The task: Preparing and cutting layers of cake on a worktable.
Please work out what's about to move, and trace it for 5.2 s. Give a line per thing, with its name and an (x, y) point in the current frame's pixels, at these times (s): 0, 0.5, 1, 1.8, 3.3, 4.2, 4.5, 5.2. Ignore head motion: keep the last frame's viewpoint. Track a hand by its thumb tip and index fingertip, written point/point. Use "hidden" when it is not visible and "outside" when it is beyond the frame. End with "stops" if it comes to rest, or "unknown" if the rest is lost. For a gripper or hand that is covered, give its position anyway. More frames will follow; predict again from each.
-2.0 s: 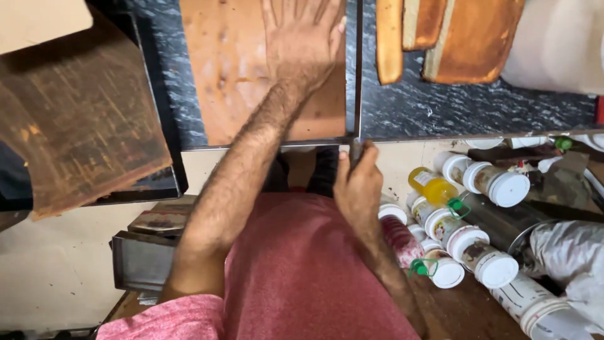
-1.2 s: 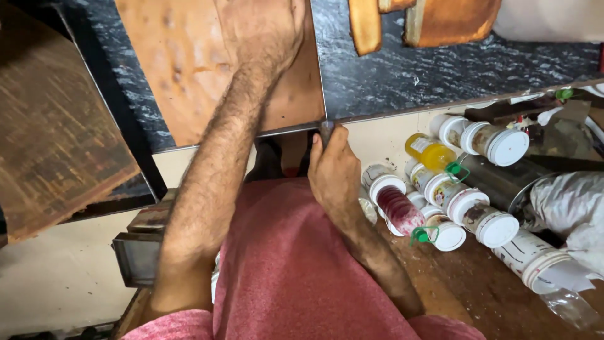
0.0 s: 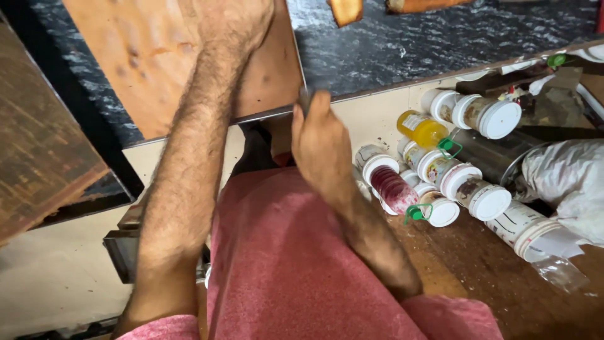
brown-handled long knife: (299, 57) (300, 88) (297, 88) (319, 78) (308, 99) stops
wide rectangular cake slab: (425, 5) (425, 5) (425, 5) (425, 5) hidden outside outside outside
thin cake crust strip: hidden hidden (302, 75) (319, 23) outside stops
brown baking liner sheet: (38, 142) (38, 142) (38, 142) (38, 142) (38, 142) outside outside outside
right hand: (295, 104)/(313, 99) (295, 137)/(313, 130) (297, 139)/(311, 134) (312, 124)/(327, 119) unknown

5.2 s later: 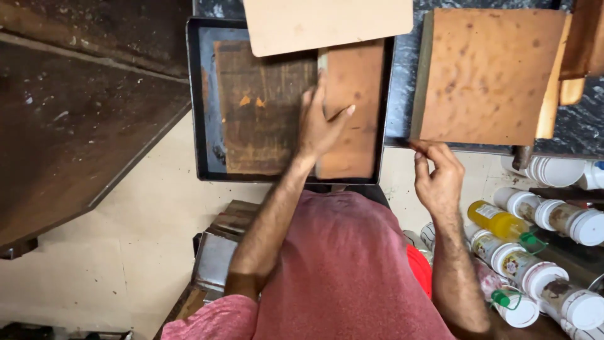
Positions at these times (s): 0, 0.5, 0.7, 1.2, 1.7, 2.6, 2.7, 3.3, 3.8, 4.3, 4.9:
brown-handled long knife: (522, 156) (522, 156) (522, 156) (522, 156) (522, 156) (522, 156) (522, 156) hidden hidden hidden (570, 75)
wide rectangular cake slab: (351, 111) (362, 102) (364, 106) (358, 106) (358, 106) (358, 106) (358, 106) (358, 106) (358, 106) (362, 108) (357, 100)
narrow thick cake piece: (585, 40) (585, 40) (585, 40) outside (310, 173) (263, 113) (269, 113) (231, 96) (218, 101) stops
left hand: (354, 104)/(321, 63) (367, 106)/(332, 59) (366, 106)/(328, 62) (347, 123)/(316, 95) (280, 150)/(327, 154) (272, 125)/(254, 94) (263, 135)/(251, 100) (228, 116)/(243, 109) (284, 142)/(288, 105) (361, 135)/(323, 94) (464, 109)/(444, 75)
right hand: (419, 152)/(414, 142) (388, 128)/(405, 100) (482, 94)/(482, 74) outside (338, 194)/(310, 187) (395, 199)/(393, 185) (397, 201)/(393, 185) (401, 207)/(398, 192) (409, 206)/(406, 188) (450, 209)/(450, 189) (535, 161)/(565, 137)

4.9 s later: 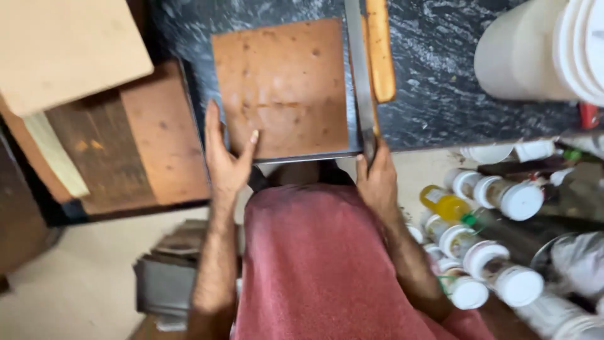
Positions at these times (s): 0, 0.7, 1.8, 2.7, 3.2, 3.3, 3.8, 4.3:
square sponge cake: (281, 90) (308, 81) (316, 72) (318, 65) (331, 67) (335, 70) (355, 91) (400, 75)
brown-handled long knife: (361, 80) (403, 68) (398, 110) (425, 95) (421, 78) (427, 69) (434, 67) (434, 67)
left hand: (246, 132)/(209, 105) (278, 109)/(235, 87) (269, 61)/(246, 32) (335, 153)/(289, 151) (303, 90)/(272, 51) (306, 99)/(267, 69) (346, 74)/(298, 42) (557, 86)/(512, 49)
right hand: (358, 166)/(374, 140) (408, 155)/(415, 145) (404, 169)/(409, 161) (376, 4)/outside (426, 142)/(444, 118) (429, 137)/(444, 115) (528, 150)/(526, 137) (582, 140)/(589, 130)

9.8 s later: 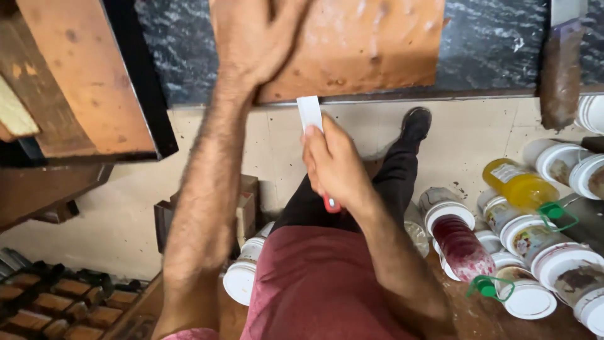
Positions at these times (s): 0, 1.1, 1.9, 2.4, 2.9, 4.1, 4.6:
square sponge cake: (340, 33) (340, 33) (340, 33) (340, 33) (340, 33) outside outside
red-handled long knife: (310, 113) (270, 121) (352, 258) outside outside outside outside
left hand: outside (245, 22)/(246, 20) outside outside unknown
right hand: (312, 143)/(309, 156) (271, 150)/(268, 162) outside/(419, 339) outside outside outside unknown

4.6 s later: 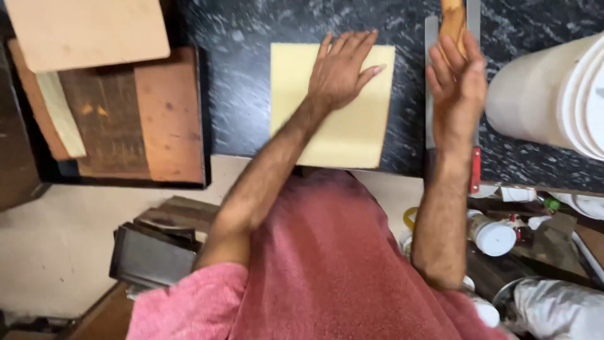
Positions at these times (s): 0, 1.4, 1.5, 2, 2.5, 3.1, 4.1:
square sponge cake: (330, 106) (322, 109) (320, 113) (293, 125) (260, 114) stops
pale yellow cake layer: (330, 106) (331, 103) (331, 106) (316, 113) (315, 123) (332, 165) outside
left hand: (375, 70)/(369, 31) (293, 105)/(264, 74) (291, 104)/(261, 73) (265, 112)/(234, 77) (257, 135)/(262, 107) (268, 155)/(279, 133) (202, 88)/(165, 55)
right hand: (468, 70)/(450, 40) (377, 103)/(380, 98) (372, 103)/(377, 94) (348, 123)/(349, 96) (344, 157)/(351, 119) (365, 204)/(359, 169) outside

